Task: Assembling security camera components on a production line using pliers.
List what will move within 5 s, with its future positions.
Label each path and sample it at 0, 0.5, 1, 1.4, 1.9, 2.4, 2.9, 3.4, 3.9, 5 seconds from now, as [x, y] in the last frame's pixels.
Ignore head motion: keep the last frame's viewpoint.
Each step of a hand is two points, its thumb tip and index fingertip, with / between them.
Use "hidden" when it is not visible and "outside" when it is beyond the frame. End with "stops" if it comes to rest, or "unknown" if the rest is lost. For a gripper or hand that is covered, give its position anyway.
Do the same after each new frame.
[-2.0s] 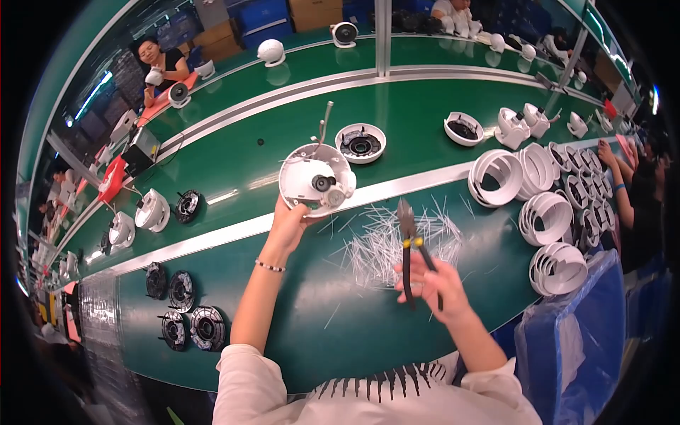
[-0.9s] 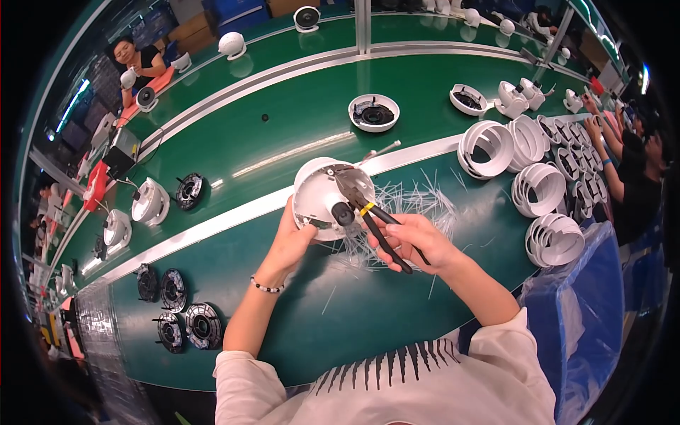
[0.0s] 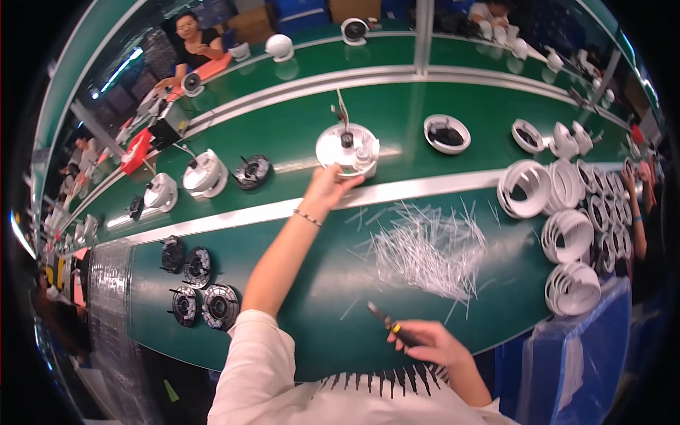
black and yellow cutting pliers: [394, 328] [343, 342] [327, 344] stops
white camera housing with wires: [347, 151] [390, 134] stops
black disc with circuit board: [253, 171] [259, 168] [262, 166] [284, 174] [323, 185] [314, 195] [311, 207] [319, 233] [287, 252] [220, 265]
white plastic ring cover: hidden hidden [527, 184] [524, 188] [370, 315] [342, 307] [338, 308] [366, 239] [326, 255] [259, 269]
left hand: [341, 168]/[344, 157] [273, 143]/[273, 145] [249, 160]/[240, 149] [264, 172]/[261, 162] [292, 192]/[293, 176] [310, 208]/[307, 184] [324, 218]/[322, 195] [345, 250]/[347, 220] [312, 226]/[347, 231] [259, 224]/[312, 237]
right hand: [408, 353]/[393, 326] [366, 359]/[357, 328] [433, 263]/[442, 239] [536, 168]/[532, 162] [397, 291]/[397, 284] [355, 343]/[348, 282] [348, 346]/[329, 283] [356, 266]/[411, 210] [323, 292]/[370, 222] [282, 306]/[296, 237]

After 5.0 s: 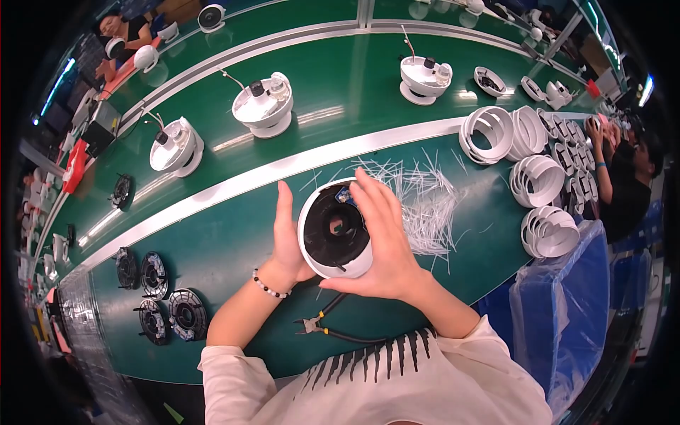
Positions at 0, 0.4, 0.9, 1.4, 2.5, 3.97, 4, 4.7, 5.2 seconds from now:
black and yellow cutting pliers: [324, 323] [324, 323] [324, 323] [324, 323] [316, 217] [353, 309] [350, 309] [314, 212] [341, 217]
white camera housing with wires: [263, 106] [263, 106] [263, 106] [263, 106] [272, 194] [380, 81] stops
white camera housing with wires: [176, 148] [176, 148] [176, 148] [176, 148] [176, 148] [243, 115] [242, 114] [269, 189] [292, 203]
black disc with circuit board: [337, 226] [319, 241] [293, 213] [327, 112] [445, 83] stops
white plastic ring cover: [337, 229] [314, 243] [290, 214] [328, 113] [445, 84] stops
left hand: [282, 183]/[350, 188] [277, 198]/[334, 200] [251, 185]/[298, 174] [303, 105]/[315, 107] [272, 218]/[269, 179] [274, 109]/[290, 118] [262, 113]/[281, 120] [258, 215]/[266, 174] [274, 221]/[281, 178]
right hand: [333, 278]/[355, 186] [329, 294]/[321, 196] [297, 269]/[323, 207] [314, 361]/[280, 324] [350, 243]/[320, 237] [379, 334]/[334, 322] [379, 332]/[333, 322] [346, 217]/[306, 240] [364, 231]/[334, 247]

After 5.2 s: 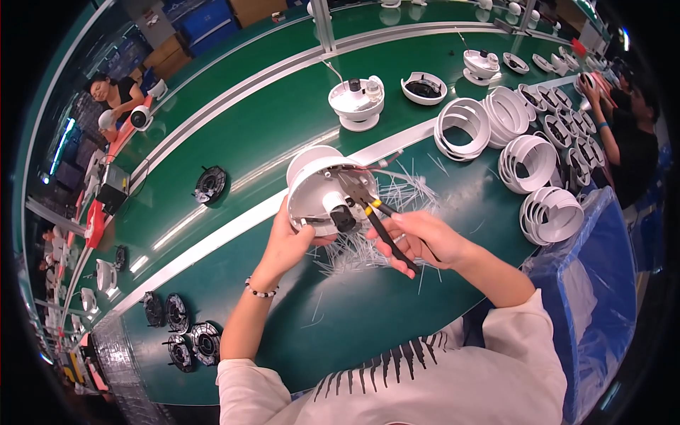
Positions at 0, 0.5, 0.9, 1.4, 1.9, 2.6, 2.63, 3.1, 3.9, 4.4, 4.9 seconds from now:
black and yellow cutting pliers: [372, 207] [415, 299] [348, 332] [334, 337] stops
white camera housing with wires: [330, 191] [322, 136] [311, 121] [318, 105] stops
black disc with circuit board: [210, 184] [210, 184] [210, 184] [210, 184] [248, 157] [259, 210] [261, 210] [274, 224] [260, 255] stops
white plastic ring cover: hidden hidden [457, 120] [457, 120] [471, 113] [331, 313] [332, 313] [346, 226] [291, 253] [288, 253] [286, 246]
left hand: [309, 227]/[309, 187] [309, 166]/[286, 141] [313, 139]/[319, 138] [218, 147]/[213, 134] [242, 151]/[230, 138] [271, 219]/[262, 205] [273, 220]/[264, 206] [294, 239]/[278, 219] [257, 227]/[298, 209] [260, 230]/[296, 213] [254, 225]/[291, 206]
right hand: [395, 215]/[370, 238] [442, 316]/[398, 315] [383, 335]/[357, 310] [440, 177]/[435, 149] [490, 99]/[486, 87] [361, 329]/[350, 269] [361, 338]/[340, 271] [338, 280]/[380, 192] [295, 294]/[313, 210] [298, 297]/[306, 209] [306, 292]/[289, 203]

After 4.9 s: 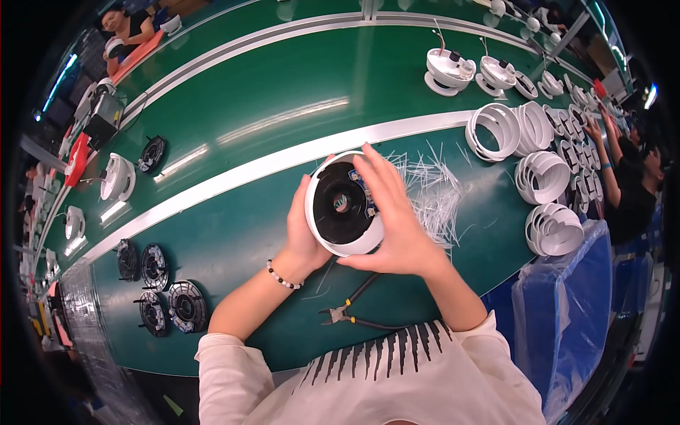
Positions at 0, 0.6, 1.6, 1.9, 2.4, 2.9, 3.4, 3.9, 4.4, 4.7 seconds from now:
black disc with circuit board: [342, 202] [345, 199] [482, 64] stops
black disc with circuit board: [187, 306] [187, 306] [187, 306] [187, 306] [203, 276] [267, 210] [289, 202] [355, 224] [383, 224] [402, 217]
white plastic ring cover: [344, 204] [343, 199] [481, 66] stops
white plastic ring cover: hidden [494, 133] [494, 133] [523, 126] [351, 287] [335, 295] [365, 227] [354, 222] [367, 225] [386, 220]
left hand: [296, 174]/[340, 162] [302, 190]/[339, 169] [319, 107]/[307, 107] [188, 269]/[186, 242] [198, 278]/[190, 264] [256, 218]/[248, 203] [286, 218]/[267, 192] [297, 198]/[340, 192] [288, 192]/[354, 188] [335, 205]/[364, 187]
right hand: [348, 258]/[363, 158] [316, 246]/[369, 158] [510, 114]/[507, 108] [526, 81]/[526, 76] [384, 274]/[374, 252] [353, 328]/[313, 267] [356, 290]/[380, 184] [341, 275]/[381, 171] [353, 272]/[371, 170] [357, 261]/[397, 172]

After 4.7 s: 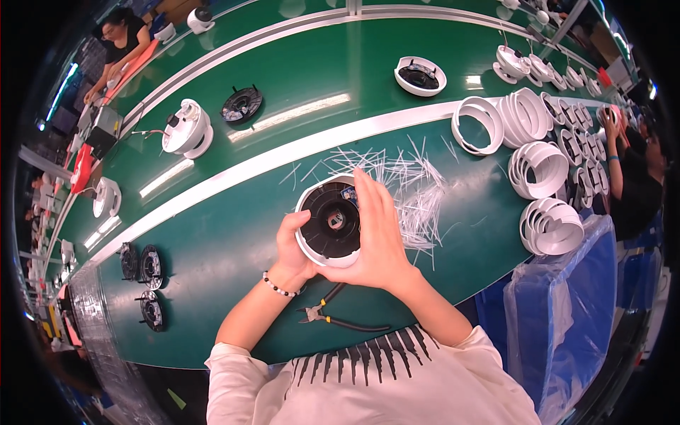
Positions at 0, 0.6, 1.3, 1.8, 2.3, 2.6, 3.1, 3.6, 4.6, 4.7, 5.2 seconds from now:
black and yellow cutting pliers: [325, 311] [325, 311] [325, 311] [325, 311] [325, 311] [325, 311] [325, 311] [325, 311] [325, 311] [325, 311] [270, 325]
black disc with circuit board: [334, 220] [355, 76] [361, 57] stops
black disc with circuit board: [242, 105] [242, 105] [281, 90] [281, 124] [269, 134] [290, 174] [252, 192] [234, 203] [336, 89] [336, 72] [351, 42]
white plastic ring cover: [333, 222] [357, 76] [362, 58] stops
white plastic ring cover: [478, 125] [479, 126] [407, 141] [317, 291] [334, 223] [335, 174] [285, 195] [263, 203] [341, 88] [340, 72] [351, 42]
left hand: [303, 206]/[339, 187] [329, 75]/[344, 78] [279, 84]/[283, 72] [278, 130]/[276, 115] [286, 146]/[283, 122] [294, 175]/[332, 151] [269, 153]/[319, 152] [250, 168]/[307, 161] [315, 77]/[335, 75] [314, 64]/[331, 63] [308, 89]/[298, 70]
right hand: [329, 260]/[362, 171] [480, 110]/[472, 92] [445, 132]/[434, 94] [338, 298]/[335, 248] [323, 281]/[377, 184] [316, 219]/[395, 144] [292, 244]/[336, 150] [296, 249]/[312, 149] [281, 320]/[268, 267] [286, 342]/[260, 299] [309, 321]/[289, 299]

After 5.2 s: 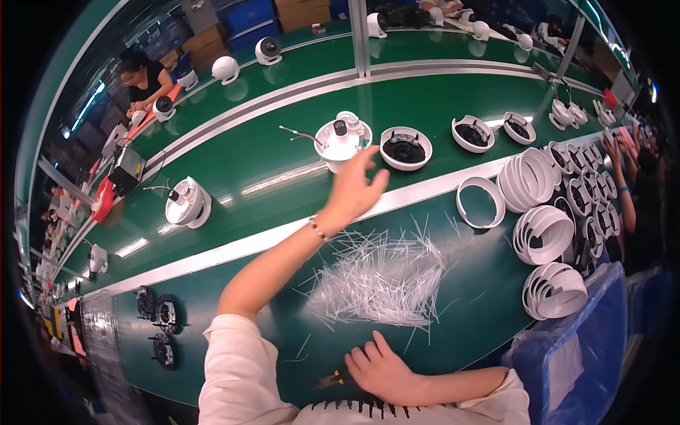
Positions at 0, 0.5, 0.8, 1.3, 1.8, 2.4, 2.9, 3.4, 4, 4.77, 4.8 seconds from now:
black and yellow cutting pliers: [339, 377] [397, 173] [379, 156] [383, 151] [395, 152] [413, 129] [282, 124] [260, 146] [282, 142] [334, 354] [327, 364]
white camera housing with wires: [343, 142] [358, 140] [367, 138] [381, 136] [392, 136] [378, 136] stops
white camera housing with wires: [187, 203] [187, 203] [187, 203] [187, 203] [187, 203] [187, 203] [187, 203] [212, 190] [243, 179] [251, 194] [251, 194]
left hand: [382, 169]/[371, 149] [339, 152]/[343, 145] [349, 130]/[342, 126] [362, 125]/[355, 123] [375, 124]/[369, 121] [382, 235]/[373, 223] [226, 187]/[219, 188] [232, 157]/[229, 160] [243, 155]/[240, 157] [166, 291]/[162, 277] [162, 298]/[159, 284]
right hand: [369, 374]/[351, 355] [406, 207]/[417, 179] [390, 179]/[404, 162] [392, 174]/[407, 157] [404, 175]/[419, 164] [409, 155]/[420, 134] [303, 135]/[296, 114] [285, 141]/[268, 127] [304, 138]/[298, 130] [363, 344]/[336, 321] [354, 360]/[330, 339]

